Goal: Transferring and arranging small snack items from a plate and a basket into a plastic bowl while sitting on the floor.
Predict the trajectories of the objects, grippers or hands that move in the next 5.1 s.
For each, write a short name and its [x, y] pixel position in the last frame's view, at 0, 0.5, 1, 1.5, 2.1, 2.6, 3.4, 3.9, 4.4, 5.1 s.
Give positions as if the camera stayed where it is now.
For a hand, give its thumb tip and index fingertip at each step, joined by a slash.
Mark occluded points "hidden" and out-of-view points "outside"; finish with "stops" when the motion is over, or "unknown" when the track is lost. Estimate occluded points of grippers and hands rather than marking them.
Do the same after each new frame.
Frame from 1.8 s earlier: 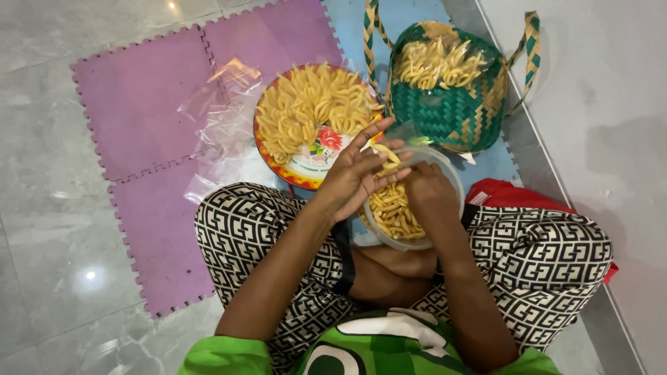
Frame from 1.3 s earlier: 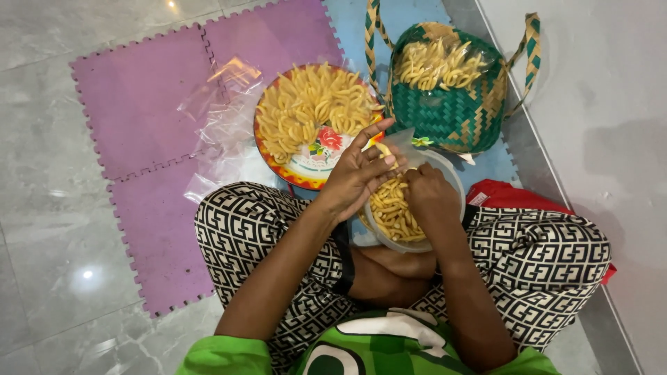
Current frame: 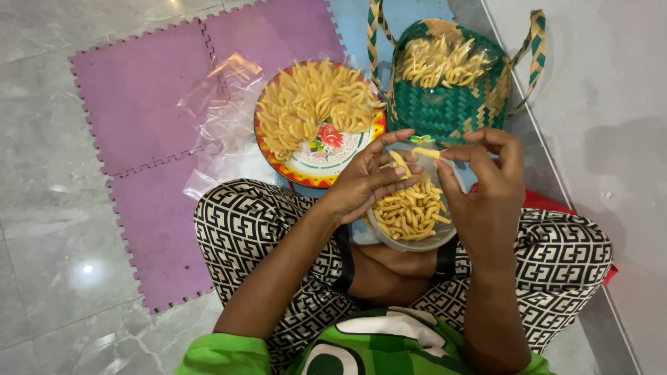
small clear plastic snack bag: [406, 162] [404, 161] [401, 161] [394, 149] [403, 147] [416, 161] [420, 180] [419, 180] [406, 156] [394, 146]
yellow snack stick: [426, 153] [408, 158] [403, 160] [394, 150] [403, 146] [413, 159] hidden hidden hidden hidden
yellow snack stick: hidden hidden hidden hidden hidden [473, 152] [424, 177] [418, 174] [404, 150] [392, 140]
left hand: [404, 168]/[409, 130] [399, 163]/[402, 129] [397, 163]/[402, 130] [390, 155]/[390, 122] [391, 155]/[393, 128] [401, 171]/[407, 148] [410, 186]/[419, 166] [408, 185]/[417, 163] [394, 161]/[402, 139] [381, 149]/[387, 127]
right hand: [439, 158]/[448, 155] [427, 166]/[426, 163] [429, 175]/[412, 162] [459, 156]/[447, 146] [419, 201]/[418, 191] [482, 169]/[491, 155] [445, 177]/[447, 167] [444, 187]/[437, 176] [464, 172]/[459, 156] [401, 200]/[399, 196]

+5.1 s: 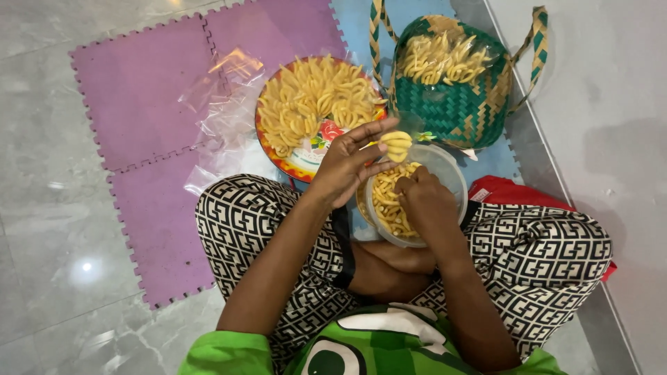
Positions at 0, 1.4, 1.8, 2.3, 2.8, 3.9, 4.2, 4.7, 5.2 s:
small clear plastic snack bag: [398, 143] [312, 109] [308, 115] [308, 122] [309, 120] [317, 121] stops
left hand: [386, 145]/[391, 123] [310, 112]/[297, 99] [313, 126]/[308, 116] [310, 135]/[302, 127] [312, 132]/[296, 115] [313, 134]/[286, 101] [313, 135]/[285, 102] [317, 119]/[280, 96] [219, 84]/[223, 67]
right hand: [405, 197]/[402, 193] [435, 174]/[431, 166] [434, 171]/[429, 163] [432, 173]/[426, 167] [432, 172]/[424, 167] [437, 171]/[430, 164] [461, 160]/[459, 146] [502, 157]/[501, 145] [492, 162]/[492, 149]

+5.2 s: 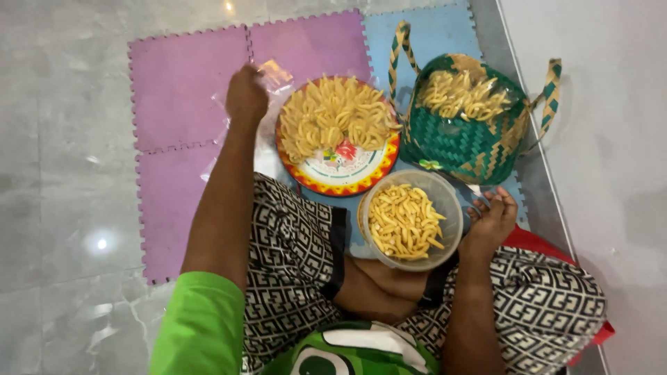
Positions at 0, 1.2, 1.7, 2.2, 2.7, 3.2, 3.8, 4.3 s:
small clear plastic bag: hidden hidden hidden [246, 104] [340, 102] [398, 166] [419, 188] [422, 189]
left hand: [253, 88]/[259, 73] [269, 123]/[251, 106] [257, 126]/[251, 116] [248, 115]/[246, 115] [328, 105]/[329, 107] [393, 173]/[392, 168] [414, 198]/[421, 193] [410, 185]/[408, 178]
right hand: [497, 199]/[499, 187] [490, 195]/[491, 185] [489, 196]/[489, 186] [491, 196]/[492, 186] [491, 195]/[491, 186] [510, 198]/[506, 190] [428, 190]/[426, 186] [431, 198]/[434, 187]

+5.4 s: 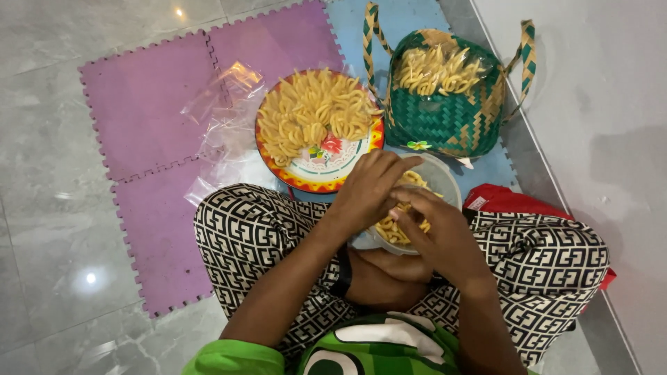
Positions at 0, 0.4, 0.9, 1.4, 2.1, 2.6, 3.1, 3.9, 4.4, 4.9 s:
small clear plastic bag: [404, 192] [404, 191] [398, 191] [399, 185] [386, 169] [385, 170] [391, 168] stops
yellow snack stick: hidden hidden hidden hidden hidden hidden [430, 172] [384, 171] stops
left hand: [400, 192]/[419, 157] [403, 188]/[419, 160] [398, 203]/[411, 165] [396, 192]/[414, 163] [388, 177]/[394, 135] [395, 182]/[399, 142] [393, 185]/[399, 145] [403, 188]/[400, 144] stops
right hand: [393, 214]/[388, 201] [401, 206]/[386, 194] [416, 198]/[393, 193] [410, 202]/[395, 190] [424, 195]/[415, 186] [390, 217]/[393, 204] [439, 178]/[437, 164] [416, 195]/[411, 183] [419, 196]/[416, 193] [418, 194]/[416, 189]

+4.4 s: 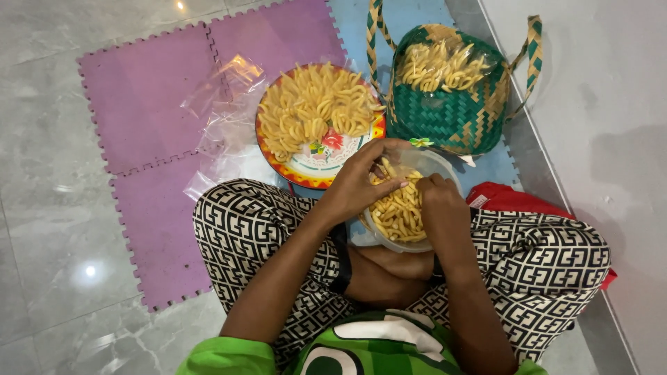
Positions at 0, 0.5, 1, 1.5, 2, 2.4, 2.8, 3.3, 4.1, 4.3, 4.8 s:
small clear plastic bag: [396, 165] [395, 165] [396, 166] [399, 169] [387, 150] [397, 153] [404, 160] [409, 162] [417, 170] stops
yellow snack stick: hidden hidden [434, 166] [396, 166] [384, 150] hidden hidden hidden hidden hidden hidden
yellow snack stick: hidden hidden hidden hidden hidden hidden [420, 176] [447, 164] [419, 169] [417, 168] hidden
left hand: [408, 184]/[403, 141] [406, 183]/[403, 143] [407, 185]/[402, 143] [408, 188]/[408, 142] [405, 170]/[395, 130] [391, 152]/[397, 143] [400, 158]/[400, 143] [400, 163]/[400, 147] [404, 173]/[407, 154] stops
right hand: [422, 193]/[419, 189] [421, 191]/[419, 185] [441, 166]/[452, 149] [416, 161]/[420, 133] [413, 199]/[410, 185] [414, 195]/[413, 188] [429, 185]/[424, 173] [457, 169]/[456, 156] [445, 168]/[435, 157] [442, 168]/[432, 163] [426, 158]/[433, 171]

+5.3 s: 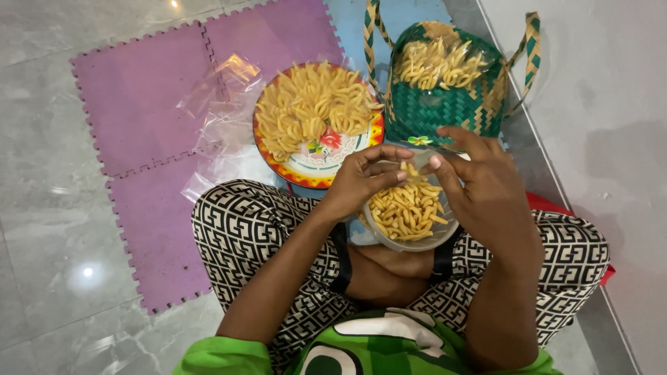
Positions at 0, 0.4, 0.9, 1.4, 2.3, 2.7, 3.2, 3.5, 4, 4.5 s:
small clear plastic bag: [415, 169] [413, 167] [414, 169] [404, 151] [403, 151] [406, 156] [412, 164] [414, 171] [412, 175] [404, 170]
yellow snack stick: hidden hidden hidden hidden hidden [444, 157] [442, 153] [431, 158] [412, 165] [401, 160]
left hand: [402, 178]/[408, 157] [400, 170]/[405, 158] [403, 179]/[406, 161] [399, 161]/[396, 140] [396, 162]/[396, 137] [397, 165]/[400, 138] [397, 173]/[405, 149] [400, 177]/[412, 155] [403, 183]/[413, 136] [396, 175]/[403, 132]
right hand: [435, 165]/[431, 167] [434, 163]/[441, 159] [436, 171]/[433, 169] [424, 180]/[420, 174] [418, 198]/[425, 198] [461, 171]/[462, 162] [457, 170]/[466, 157] [449, 174]/[456, 160] [434, 178]/[438, 171] [430, 187]/[423, 171]

